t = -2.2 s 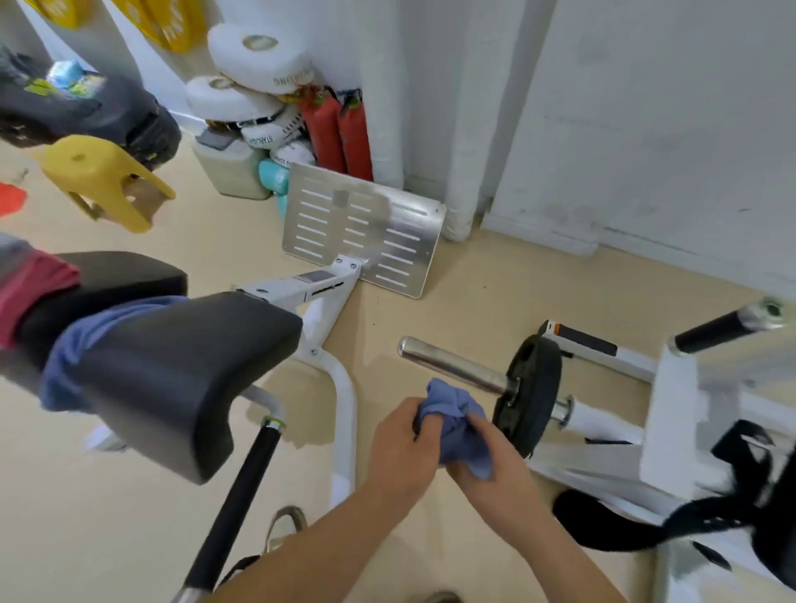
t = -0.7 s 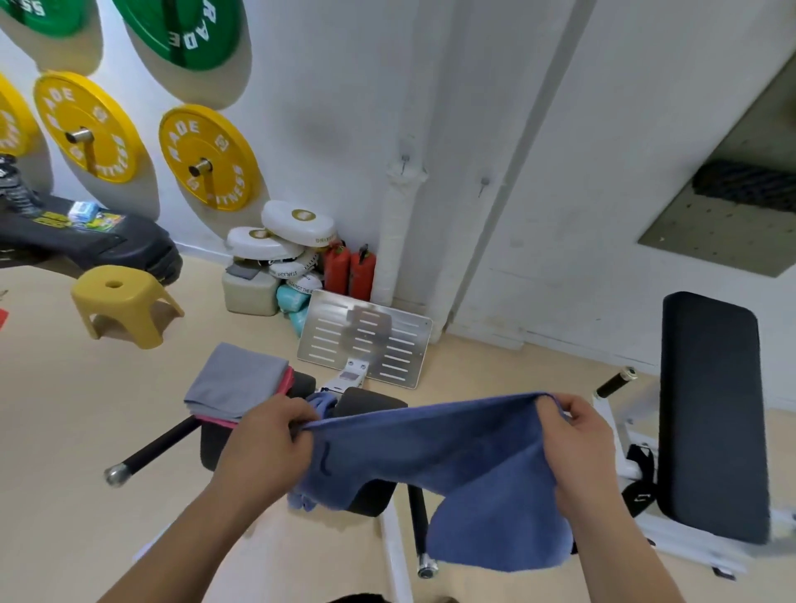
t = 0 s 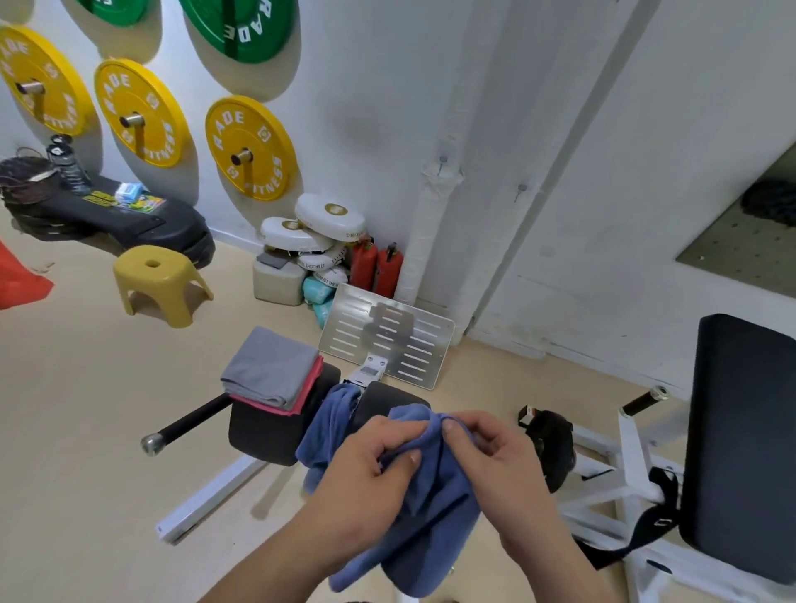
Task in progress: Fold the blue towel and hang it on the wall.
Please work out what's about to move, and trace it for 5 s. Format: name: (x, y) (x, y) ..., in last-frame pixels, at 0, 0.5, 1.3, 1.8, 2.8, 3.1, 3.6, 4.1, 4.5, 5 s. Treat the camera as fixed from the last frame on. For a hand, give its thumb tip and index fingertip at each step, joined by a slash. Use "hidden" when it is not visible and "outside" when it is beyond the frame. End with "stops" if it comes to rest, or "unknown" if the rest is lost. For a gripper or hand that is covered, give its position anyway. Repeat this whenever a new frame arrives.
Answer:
blue towel: (429, 504) (424, 505) (409, 510) (403, 495) (395, 482) (403, 460) (395, 458) (463, 425) (448, 470) (434, 449)
left hand: (413, 447)/(441, 429) (389, 432)/(402, 429) (403, 453)/(409, 433) (401, 450)/(419, 440) (377, 398)/(390, 395) (343, 377)/(354, 376) (338, 352)/(346, 352) (349, 350)/(362, 347) (346, 369)/(352, 379) (434, 460)/(453, 455)
right hand: (445, 427)/(436, 427) (431, 466)/(439, 483) (419, 447)/(411, 452) (418, 452)/(398, 446) (460, 494)/(446, 489) (505, 502)/(493, 479) (491, 530)/(499, 536) (583, 428)/(587, 414) (551, 428)/(534, 443) (443, 462)/(423, 467)

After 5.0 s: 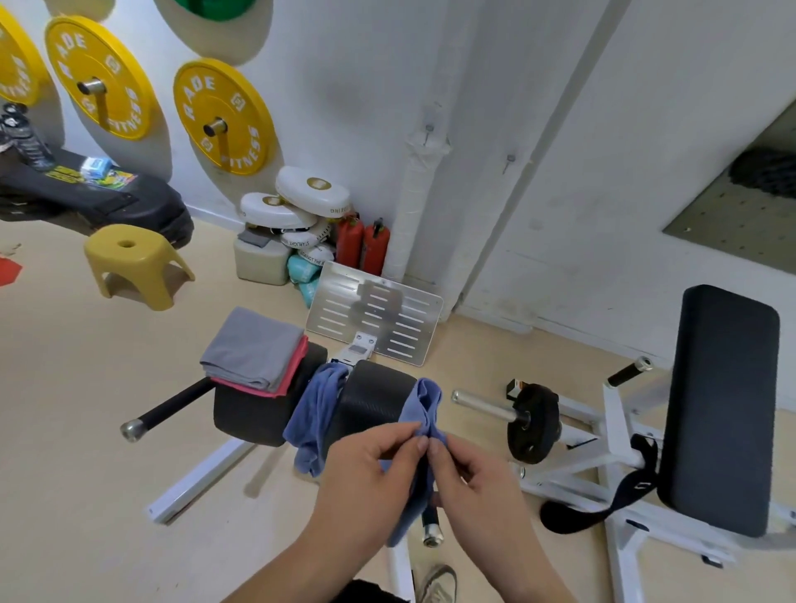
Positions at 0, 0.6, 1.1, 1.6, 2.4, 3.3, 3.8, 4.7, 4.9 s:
blue towel: (420, 429) (418, 402) (401, 468) (439, 443) (487, 455) (474, 448) (344, 360) (272, 353) (264, 346)
left hand: (421, 440)/(440, 434) (415, 436)/(417, 427) (399, 405)/(419, 394) (379, 490)/(372, 486) (410, 490)/(403, 475) (417, 436)/(408, 427) (317, 310)/(309, 316) (245, 313)/(250, 294) (234, 310)/(249, 319)
right hand: (430, 442)/(410, 447) (421, 456)/(381, 421) (412, 417)/(417, 406) (501, 364)/(508, 393) (556, 382)/(552, 395) (560, 395)/(553, 410) (399, 323)/(394, 335) (291, 301)/(286, 310) (297, 298)/(283, 307)

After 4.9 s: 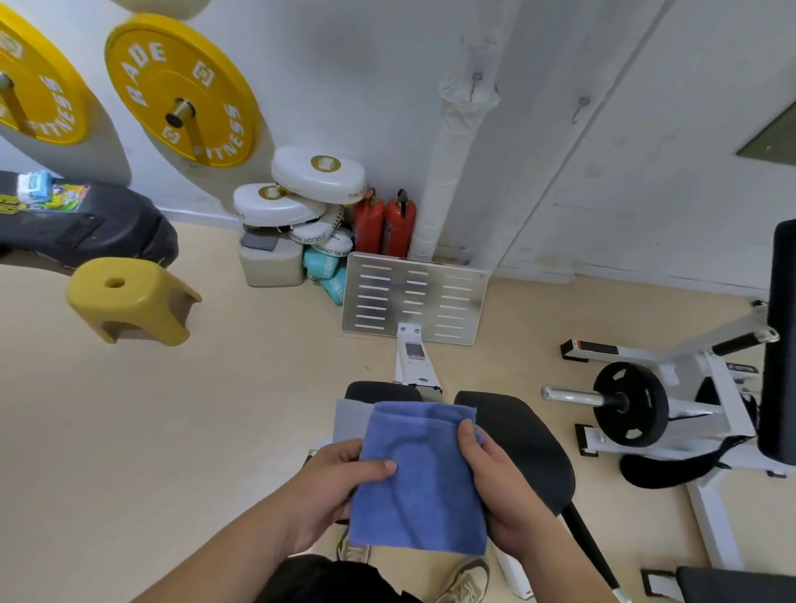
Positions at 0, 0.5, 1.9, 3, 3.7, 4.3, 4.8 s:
blue towel: (419, 479) (382, 451) (369, 437) stops
blue towel: (435, 457) (435, 457) (481, 480) outside outside outside outside
left hand: (396, 472)/(401, 459) (348, 448)/(337, 432) (466, 491)/(470, 467) outside outside outside outside
right hand: (459, 419)/(434, 426) (407, 429)/(412, 422) (525, 488)/(539, 491) outside outside outside outside

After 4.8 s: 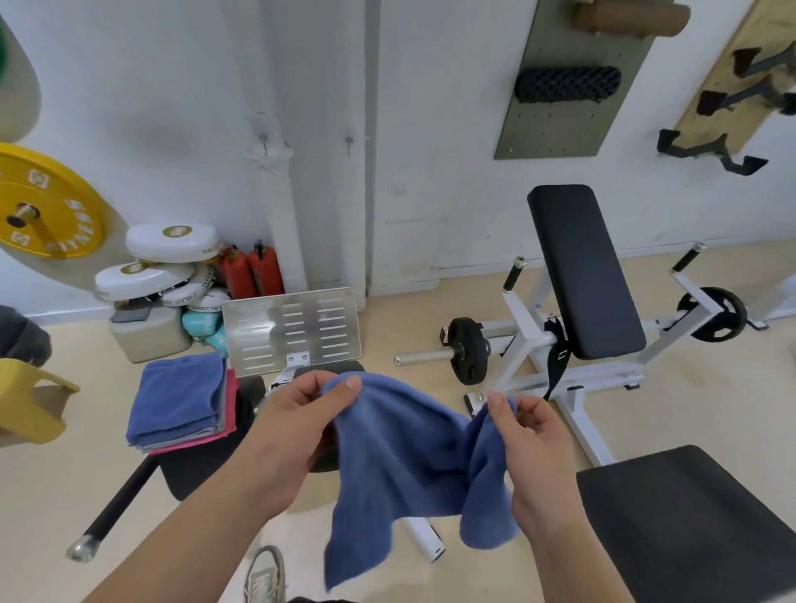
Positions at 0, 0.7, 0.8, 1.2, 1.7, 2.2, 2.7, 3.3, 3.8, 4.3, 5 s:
blue towel: (417, 460) (397, 495) (402, 502) (391, 522) (368, 499) (363, 473) (332, 499) (335, 452) (320, 463) (376, 433) (395, 405)
left hand: (357, 384)/(354, 402) (390, 424)/(413, 422) (393, 429)/(414, 427) (402, 439)/(424, 433) (371, 432)/(395, 439) (323, 381)/(348, 384) (340, 399)/(363, 406) (319, 379)/(339, 378) (301, 367)/(322, 364) (294, 382)/(315, 382) (274, 325)/(295, 326)
right hand: (493, 394)/(494, 413) (421, 431)/(415, 430) (416, 431)/(409, 430) (411, 440)/(395, 445) (409, 465)/(395, 421) (435, 486)/(421, 476) (378, 468)/(374, 468) (355, 499)/(342, 497) (346, 507)/(357, 502) (487, 416)/(490, 414) (509, 362)/(514, 376)

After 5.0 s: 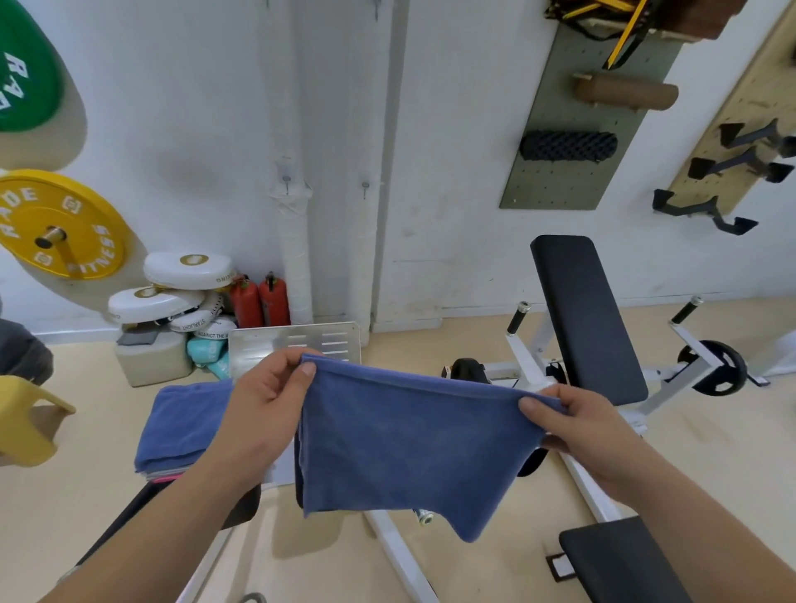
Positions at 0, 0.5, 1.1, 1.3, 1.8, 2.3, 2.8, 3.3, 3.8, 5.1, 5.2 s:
blue towel: (413, 441) (369, 385) (287, 302) (274, 261) (274, 283) (296, 300) (314, 284) (333, 319) (328, 339) (246, 419) (233, 436)
left hand: (304, 358)/(323, 360) (257, 332)/(279, 328) (255, 278)/(263, 282) (274, 278)/(285, 266) (287, 284)/(292, 266) (271, 264)/(285, 254) (307, 271)/(327, 258) (309, 348)/(312, 341) (266, 323)/(266, 341) (222, 409)/(213, 382) (211, 426)/(212, 400)
right hand: (521, 405)/(525, 419) (477, 334)/(475, 330) (326, 276)/(329, 283) (277, 280)/(270, 270) (283, 282)/(273, 286) (327, 294)/(323, 279) (310, 290)/(306, 262) (348, 241)/(356, 262) (388, 288)/(388, 303) (270, 378)/(264, 383) (272, 385)/(261, 386)

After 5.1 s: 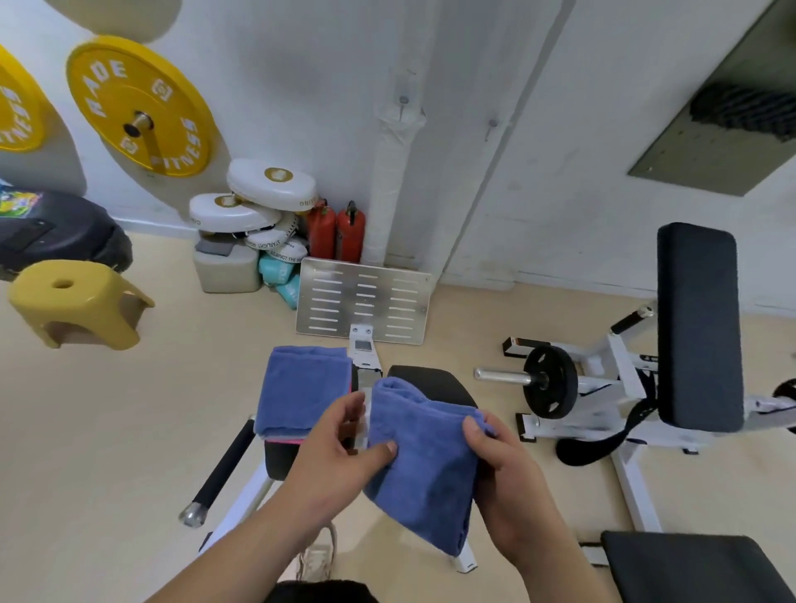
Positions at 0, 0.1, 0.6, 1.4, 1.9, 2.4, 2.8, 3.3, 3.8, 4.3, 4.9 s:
blue towel: (425, 463) (415, 485) (252, 541) outside outside outside outside outside outside outside outside
left hand: (397, 442)/(378, 398) (394, 471)/(384, 427) (228, 512)/(241, 511) outside outside outside outside outside outside outside outside
right hand: (458, 421)/(441, 416) (461, 431)/(439, 422) (317, 474)/(331, 438) outside outside outside outside outside outside outside outside

